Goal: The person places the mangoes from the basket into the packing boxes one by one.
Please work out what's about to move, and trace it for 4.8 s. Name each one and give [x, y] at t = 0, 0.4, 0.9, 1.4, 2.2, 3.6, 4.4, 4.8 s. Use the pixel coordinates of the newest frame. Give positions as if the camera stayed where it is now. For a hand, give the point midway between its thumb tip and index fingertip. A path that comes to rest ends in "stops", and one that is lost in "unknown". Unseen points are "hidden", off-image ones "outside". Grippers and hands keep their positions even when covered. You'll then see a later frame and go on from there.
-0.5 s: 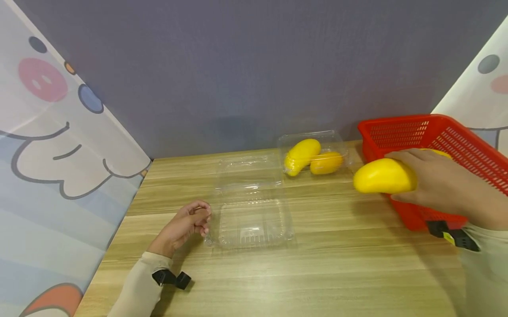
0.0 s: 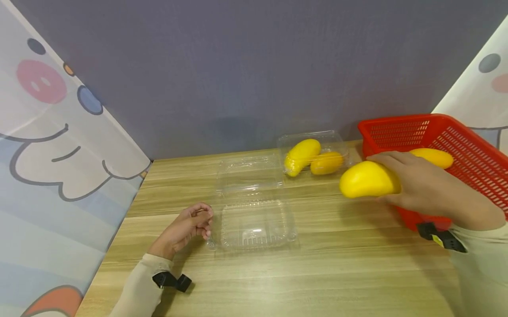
large yellow mango: [371, 180] [367, 182] [363, 184] [357, 186] [284, 212] [264, 222] [262, 217] [255, 220]
right hand: [379, 182] [375, 183] [372, 186] [363, 188] [288, 213] [269, 219] [273, 210] [266, 216]

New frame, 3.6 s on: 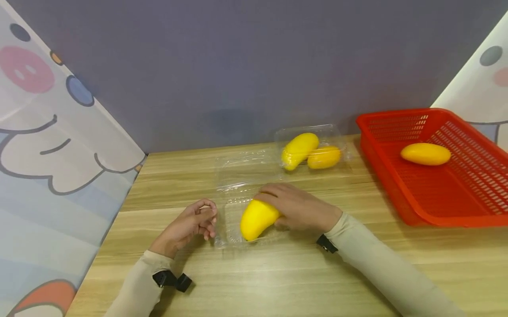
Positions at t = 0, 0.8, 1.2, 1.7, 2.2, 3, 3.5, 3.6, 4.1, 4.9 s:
large yellow mango: [260, 217] [258, 212] [251, 216] [250, 214] [245, 215] stops
right hand: [265, 214] [269, 205] [262, 211] [260, 207] [257, 211] [251, 210] [252, 212] [252, 212] [252, 212] [256, 205]

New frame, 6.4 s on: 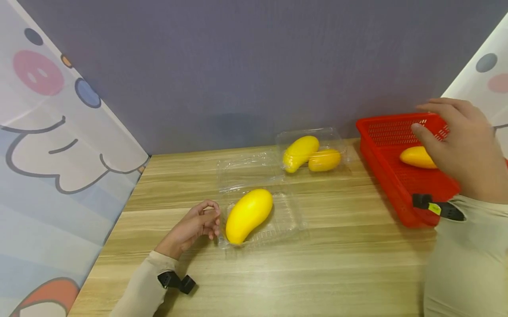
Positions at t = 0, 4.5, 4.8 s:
small orange-yellow mango: [421, 157] [439, 141] [463, 125]
right hand: [429, 114] [448, 139] [472, 119]

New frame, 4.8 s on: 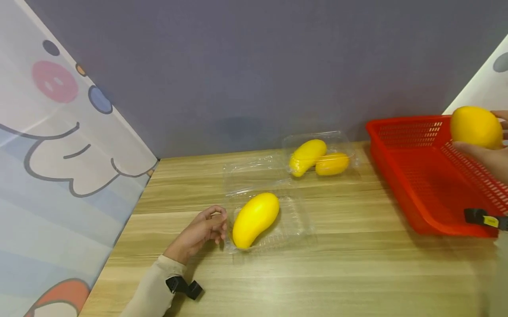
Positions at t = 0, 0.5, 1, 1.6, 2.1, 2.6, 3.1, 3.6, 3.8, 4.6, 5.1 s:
small orange-yellow mango: [476, 129] [472, 143] [468, 157] [426, 173] [424, 178] [420, 177] [414, 176] [408, 177] [403, 179] [388, 182] [367, 189]

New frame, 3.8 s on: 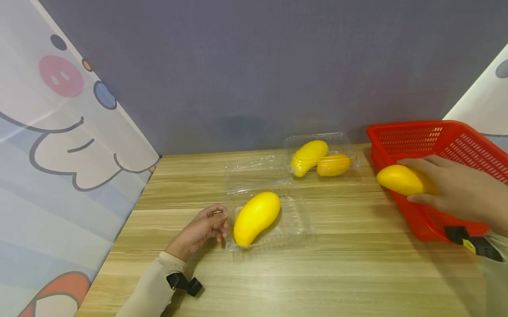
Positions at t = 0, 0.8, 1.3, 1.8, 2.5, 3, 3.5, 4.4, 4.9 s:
small orange-yellow mango: [404, 180] [389, 184] [369, 189] [351, 196] [331, 208] [327, 212] [324, 211] [318, 211] [312, 212]
right hand: [411, 183] [392, 187] [373, 192] [353, 198] [334, 208] [329, 212] [326, 212] [320, 211] [315, 212]

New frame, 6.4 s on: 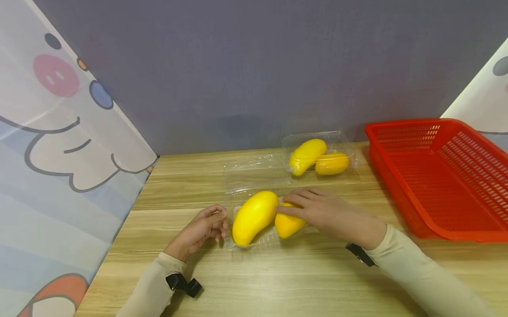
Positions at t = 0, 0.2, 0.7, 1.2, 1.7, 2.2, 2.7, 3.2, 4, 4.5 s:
clear plastic clamshell box: [264, 203] [264, 203] [264, 203] [264, 203] [264, 203] [264, 203] [264, 203] [263, 205] [261, 210] [260, 212]
right hand: [294, 217] [292, 218] [288, 222] [286, 221] [284, 223] [299, 191] [300, 187] [304, 199] [300, 205] [298, 206]

